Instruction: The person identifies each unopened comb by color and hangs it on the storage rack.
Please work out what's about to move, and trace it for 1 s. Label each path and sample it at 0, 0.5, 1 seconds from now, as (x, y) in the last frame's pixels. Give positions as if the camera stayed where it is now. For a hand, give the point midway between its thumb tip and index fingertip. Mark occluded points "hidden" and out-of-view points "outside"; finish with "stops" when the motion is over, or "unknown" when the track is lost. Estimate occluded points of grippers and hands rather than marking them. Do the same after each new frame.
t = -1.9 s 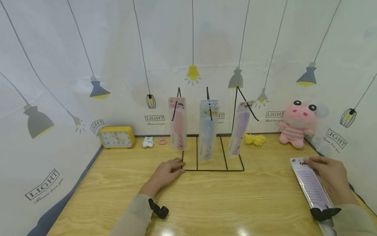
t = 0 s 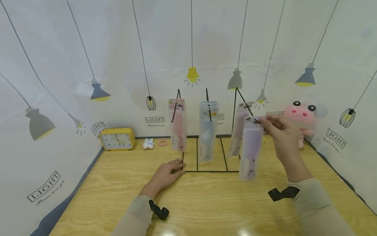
purple comb in clear packaging: (251, 148) (246, 134) (241, 131)
right hand: (258, 120) (252, 110) (250, 107)

